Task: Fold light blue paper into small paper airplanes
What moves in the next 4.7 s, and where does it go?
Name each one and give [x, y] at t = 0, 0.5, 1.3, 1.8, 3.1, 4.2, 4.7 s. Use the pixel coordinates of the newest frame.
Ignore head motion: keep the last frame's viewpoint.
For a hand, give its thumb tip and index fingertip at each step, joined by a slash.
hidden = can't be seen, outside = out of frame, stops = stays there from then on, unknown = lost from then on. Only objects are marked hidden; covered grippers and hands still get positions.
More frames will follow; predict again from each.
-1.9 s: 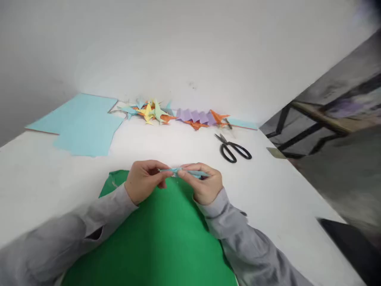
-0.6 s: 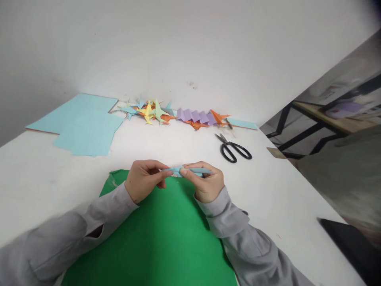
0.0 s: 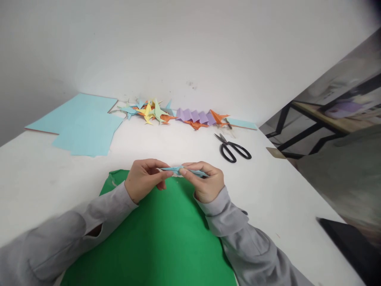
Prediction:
left hand: [175, 173]/[172, 169] [172, 170]/[172, 173] [168, 164]/[170, 169] [170, 166]/[170, 172] [175, 177]/[173, 182] [179, 177]/[173, 181] [177, 175]/[174, 180]
right hand: [180, 170]/[184, 170] [180, 170]/[184, 170] [182, 167]/[186, 167] [182, 168]/[186, 168] [174, 174]/[179, 173] [176, 174]/[185, 160] [180, 171]/[186, 160]

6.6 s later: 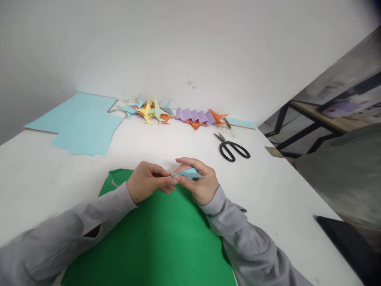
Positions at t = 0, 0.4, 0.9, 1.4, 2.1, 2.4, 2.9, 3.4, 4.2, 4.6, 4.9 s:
light blue paper airplane: [187, 173] [184, 170] [180, 171] [179, 174] [179, 176] [179, 177] [179, 174] [176, 173] [180, 180] [179, 181] [177, 178]
left hand: [180, 181]/[178, 182] [177, 176]/[171, 180] [175, 175]/[171, 178] [176, 178]/[171, 179] [176, 178]/[168, 179] [176, 177]/[167, 180] [173, 177]/[168, 181] [171, 172]/[164, 175] [175, 179]/[167, 180] [176, 178]/[166, 178] [174, 175]/[163, 175]
right hand: [173, 178]/[175, 162] [177, 176]/[178, 160] [178, 170]/[179, 171] [176, 167]/[175, 174] [173, 171]/[185, 176] [174, 171]/[185, 163] [171, 177]/[179, 162] [180, 174]/[176, 162] [171, 180]/[169, 180] [174, 182]/[172, 182] [175, 179]/[175, 182]

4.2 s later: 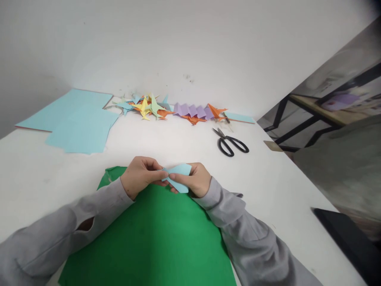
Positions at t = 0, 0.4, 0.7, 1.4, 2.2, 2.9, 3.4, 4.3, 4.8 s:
light blue paper airplane: [177, 176] [177, 176] [174, 173] [171, 191] [168, 191] [168, 195] stops
left hand: [173, 175]/[165, 175] [174, 173]/[163, 173] [171, 171]/[160, 171] [173, 179]/[165, 176] [176, 174]/[168, 173] [172, 167]/[167, 174] [176, 175]/[167, 178] [170, 160]/[168, 172] [160, 152]/[158, 170]
right hand: [168, 176]/[166, 176] [171, 177]/[169, 178] [172, 174]/[173, 178] [174, 178]/[176, 181] [163, 181]/[178, 194] [161, 185]/[183, 194] unknown

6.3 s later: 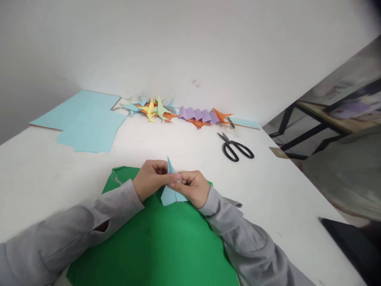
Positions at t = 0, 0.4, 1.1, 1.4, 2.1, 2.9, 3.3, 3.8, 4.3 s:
light blue paper airplane: [173, 187] [172, 183] [170, 183] [171, 180] [173, 165] [175, 162] [169, 165] stops
left hand: [182, 173]/[174, 178] [177, 165]/[171, 174] [181, 180]/[174, 178] [180, 175]/[177, 174] [174, 165]/[169, 161] [177, 167]/[172, 148] [179, 173]/[179, 164] [177, 168]/[177, 166] [178, 168]/[176, 167]
right hand: [166, 183]/[179, 191] [166, 184]/[173, 190] [165, 187]/[172, 193] [169, 180]/[174, 193] [184, 167]/[183, 164] [187, 162]/[185, 162] [181, 168]/[181, 165] [178, 170]/[180, 167] [177, 166]/[177, 169]

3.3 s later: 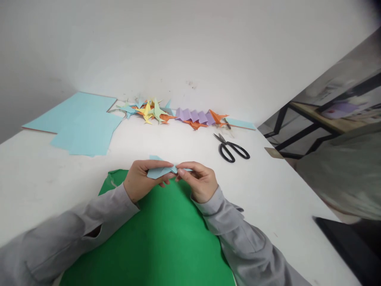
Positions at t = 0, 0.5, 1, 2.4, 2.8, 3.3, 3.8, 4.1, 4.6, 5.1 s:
light blue paper airplane: [165, 168] [165, 166] [163, 166] [160, 168] [158, 167] [158, 167] [156, 166] [156, 165] [161, 177] [161, 180]
left hand: [174, 176]/[175, 167] [173, 171]/[173, 169] [174, 171]/[172, 170] [176, 172]/[172, 174] [173, 168]/[168, 172] [172, 170]/[166, 173] [169, 166]/[162, 171] [169, 167]/[163, 170] [169, 186]/[165, 182] [169, 191]/[166, 187]
right hand: [177, 171]/[177, 168] [174, 173]/[176, 170] [173, 168]/[174, 172] [170, 171]/[174, 172] [175, 169]/[173, 170] [173, 170]/[172, 170] [176, 166]/[174, 173] [176, 167]/[178, 167] [176, 194]/[174, 189] [175, 201]/[172, 195]

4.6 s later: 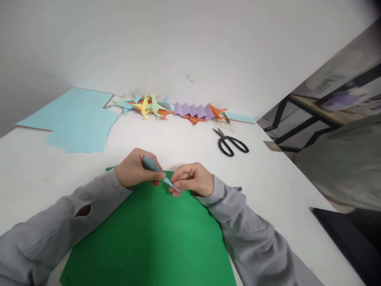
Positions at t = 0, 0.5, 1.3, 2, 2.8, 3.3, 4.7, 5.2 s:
light blue paper airplane: [158, 170] [159, 173] [157, 158] stops
left hand: [167, 179]/[163, 175] [167, 183]/[164, 179] [163, 159]/[160, 162] [164, 161]/[160, 166] stops
right hand: [174, 186]/[172, 181] [173, 193]/[170, 187] [177, 166]/[184, 160] [172, 165]/[176, 165] [173, 165]/[173, 164] [174, 162]/[174, 165] [174, 163]/[174, 162] [177, 158]/[174, 167]

